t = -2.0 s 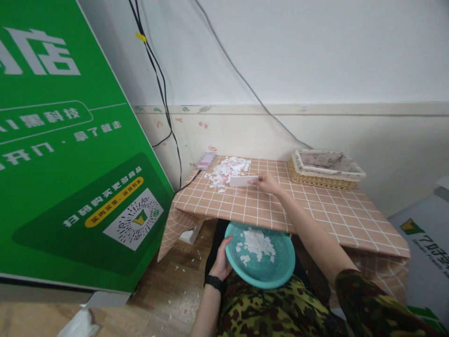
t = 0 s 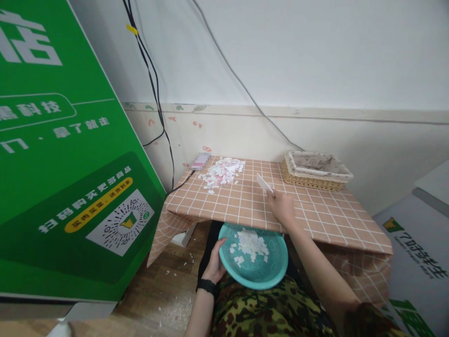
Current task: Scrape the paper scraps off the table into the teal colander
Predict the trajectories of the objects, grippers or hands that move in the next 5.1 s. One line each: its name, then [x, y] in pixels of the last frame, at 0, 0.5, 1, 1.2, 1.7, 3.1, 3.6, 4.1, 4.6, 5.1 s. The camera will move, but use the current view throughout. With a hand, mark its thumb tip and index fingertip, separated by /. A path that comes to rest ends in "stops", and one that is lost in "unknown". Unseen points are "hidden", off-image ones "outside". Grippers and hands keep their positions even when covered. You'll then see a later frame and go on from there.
teal colander: [253, 255] [253, 255] [253, 255] [253, 254] [253, 255] [227, 252] stops
white scraper card: [265, 184] [219, 188] [225, 185] [235, 183] [242, 184] [236, 198] [234, 193] [244, 194] [238, 180] [232, 181]
left hand: [225, 240]/[233, 239] [225, 240]/[231, 238] [225, 240]/[232, 239] [225, 240]/[232, 239] [226, 239]/[232, 238] [201, 236]/[205, 234] stops
right hand: [270, 193]/[269, 193] [228, 190]/[233, 196] [234, 184]/[240, 188] [242, 182]/[248, 185] [247, 186]/[255, 193] [245, 199]/[252, 207] [244, 197]/[247, 204] [253, 199]/[256, 206] [244, 183]/[248, 190] [240, 183]/[245, 188]

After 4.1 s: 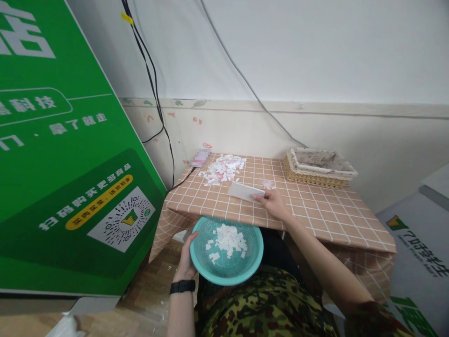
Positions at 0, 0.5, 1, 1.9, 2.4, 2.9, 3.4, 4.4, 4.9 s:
white scraper card: [245, 192] [239, 178] [233, 179] [243, 179] [241, 180] [242, 176] [241, 176] [239, 191] [232, 189]
right hand: [254, 197]/[257, 204] [245, 181]/[249, 188] [241, 181]/[247, 186] [251, 182]/[257, 189] [248, 182]/[254, 189] [250, 179]/[256, 187] [249, 178]/[257, 184] [248, 193]/[255, 201] [239, 190]/[249, 199]

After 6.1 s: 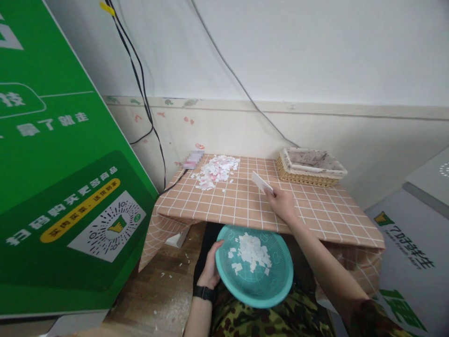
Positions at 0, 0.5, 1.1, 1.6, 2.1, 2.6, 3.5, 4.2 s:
white scraper card: [262, 183] [241, 179] [230, 193] [241, 196] [248, 188] [244, 186] [256, 185] [242, 170]
right hand: [268, 191]/[267, 188] [247, 181]/[249, 187] [241, 199]/[236, 198] [251, 206]/[244, 199] [253, 192]/[254, 197] [249, 190]/[249, 196] [260, 189]/[261, 195] [248, 170]/[253, 174]

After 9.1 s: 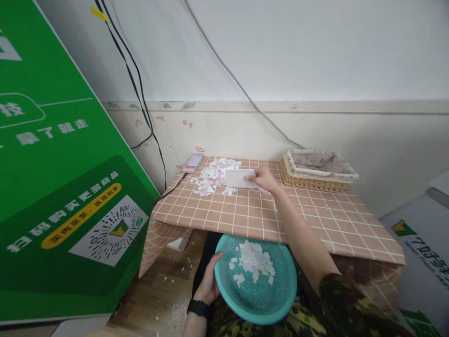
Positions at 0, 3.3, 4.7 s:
teal colander: [255, 277] [254, 272] [267, 278]
white scraper card: [239, 178] [238, 186] [248, 185]
left hand: [223, 253]/[231, 254] [157, 277]/[170, 284] [234, 271]/[237, 246]
right hand: [245, 178]/[250, 182] [245, 184]/[246, 185] [255, 185]/[257, 185]

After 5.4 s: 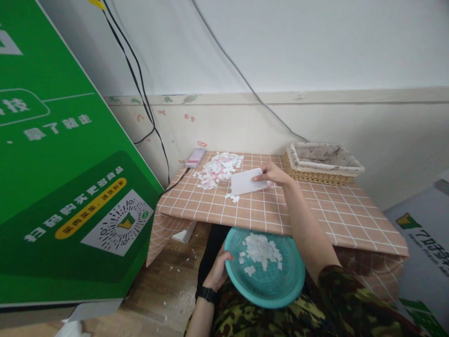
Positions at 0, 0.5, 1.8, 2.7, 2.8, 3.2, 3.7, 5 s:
white scraper card: [248, 182] [244, 184] [250, 189] [253, 187] [255, 185] [260, 188] [240, 181] [236, 182]
right hand: [255, 180]/[255, 180] [253, 183]/[258, 185] [258, 188]/[267, 192] [262, 186]/[272, 192] [263, 185]/[273, 191] [267, 191]/[269, 198] [246, 185]/[249, 192] [244, 181]/[250, 188]

